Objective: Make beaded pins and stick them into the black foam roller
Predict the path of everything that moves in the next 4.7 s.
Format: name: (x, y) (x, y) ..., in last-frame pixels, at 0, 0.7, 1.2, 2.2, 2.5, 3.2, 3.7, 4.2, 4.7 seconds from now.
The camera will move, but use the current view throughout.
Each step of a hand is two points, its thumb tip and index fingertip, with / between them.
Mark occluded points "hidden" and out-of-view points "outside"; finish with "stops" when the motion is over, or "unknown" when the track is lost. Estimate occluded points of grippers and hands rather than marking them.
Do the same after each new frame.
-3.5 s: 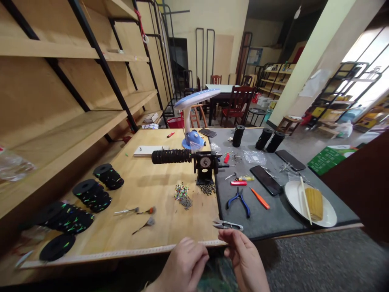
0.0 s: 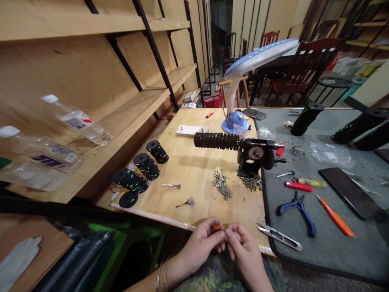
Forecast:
orange bead bundle on a dark wire stem: (216, 229) (215, 230) (214, 228) (214, 228) (214, 229) (217, 232) (215, 234) (214, 234) (212, 217)
left hand: (228, 231)/(223, 234) (224, 232)/(220, 236) (223, 231)/(219, 235) (222, 231)/(218, 235) (223, 231)/(219, 236) (228, 233)/(223, 238) (227, 238)/(224, 238) (225, 240)/(226, 240) (217, 218)/(219, 221)
right hand: (227, 227)/(225, 235) (229, 232)/(228, 239) (224, 236)/(224, 248) (224, 236)/(225, 248) (226, 233)/(227, 244) (232, 227)/(230, 235) (234, 228)/(233, 235) (231, 229)/(230, 237) (225, 239)/(228, 250)

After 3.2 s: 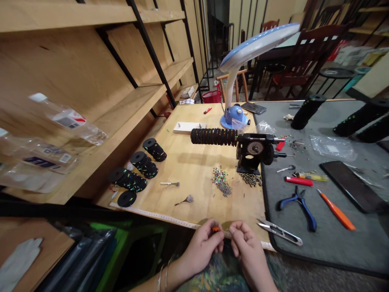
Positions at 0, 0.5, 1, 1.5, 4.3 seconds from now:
orange bead bundle on a dark wire stem: (216, 230) (214, 232) (214, 231) (211, 215) (189, 178)
gray bead bundle on a white stem: (172, 183) (172, 183) (172, 183) (172, 183) (182, 199)
left hand: (228, 230)/(222, 235) (226, 235)/(223, 235) (225, 237)/(225, 237) (216, 216)/(218, 218) (183, 201)/(181, 204)
right hand: (231, 224)/(230, 231) (234, 225)/(233, 232) (230, 226)/(230, 233) (224, 236)/(228, 247) (216, 221)/(217, 228)

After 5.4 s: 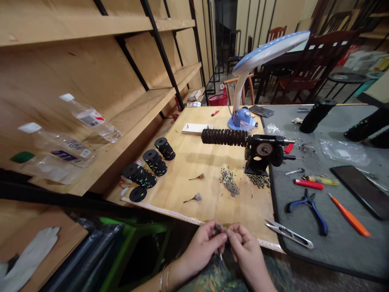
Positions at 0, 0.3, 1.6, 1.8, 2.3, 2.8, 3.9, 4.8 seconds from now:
gray bead bundle on a white stem: (219, 234) (217, 231) (216, 230) (216, 231) (218, 234) (218, 234) (215, 225) (195, 209)
left hand: (229, 234)/(223, 238) (227, 230)/(221, 234) (222, 232)/(220, 235) (223, 234)/(221, 236) (222, 238)/(223, 241) (224, 244)/(223, 240) (221, 228)/(222, 231) (202, 207)/(203, 209)
right hand: (228, 228)/(228, 236) (227, 235)/(229, 247) (223, 236)/(228, 248) (224, 234)/(228, 246) (226, 233)/(224, 238) (233, 227)/(232, 237) (224, 239)/(228, 248) (234, 232)/(236, 244)

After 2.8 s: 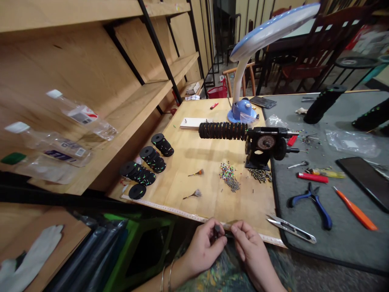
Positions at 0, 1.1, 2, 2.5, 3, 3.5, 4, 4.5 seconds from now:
gray bead bundle on a white stem: (218, 231) (214, 222) (194, 207) (210, 219) (213, 220) (211, 198) (218, 189) (220, 196)
left hand: (224, 240)/(223, 236) (221, 224)/(222, 227) (201, 204)/(203, 205) (227, 217)/(221, 225) (226, 219)/(227, 228) (219, 200)/(221, 203) (218, 189)/(225, 195) (224, 198)/(226, 201)
right hand: (233, 223)/(232, 233) (225, 235)/(229, 244) (234, 229)/(236, 240) (233, 233)/(234, 244) (236, 231)/(237, 206) (236, 218)/(237, 229) (260, 214)/(257, 221) (247, 216)/(243, 227)

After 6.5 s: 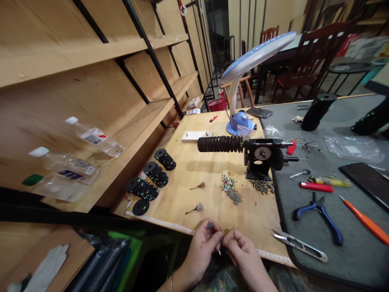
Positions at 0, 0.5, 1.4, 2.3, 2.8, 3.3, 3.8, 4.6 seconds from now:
gray bead bundle on a white stem: (213, 233) (213, 232) (214, 232) (213, 233) (214, 233) (214, 233) (215, 235) (213, 222)

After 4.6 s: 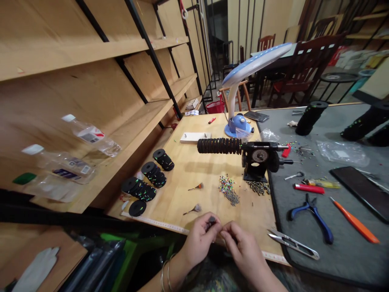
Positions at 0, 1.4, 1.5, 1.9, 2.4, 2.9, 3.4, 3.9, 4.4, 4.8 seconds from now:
gray bead bundle on a white stem: (211, 222) (193, 229) (199, 235) (205, 224) (215, 237) (217, 238) (212, 232) stops
left hand: (223, 223)/(220, 229) (206, 233)/(205, 247) (208, 237)/(210, 247) (215, 226)/(211, 233) (222, 234)/(222, 248) (224, 236)/(223, 248) (221, 228)/(216, 235) stops
right hand: (223, 231)/(222, 240) (237, 214)/(228, 204) (226, 232)/(218, 213) (213, 237)/(217, 248) (223, 227)/(224, 236) (220, 229)/(223, 238) (221, 228)/(225, 241) (217, 231)/(222, 246) stops

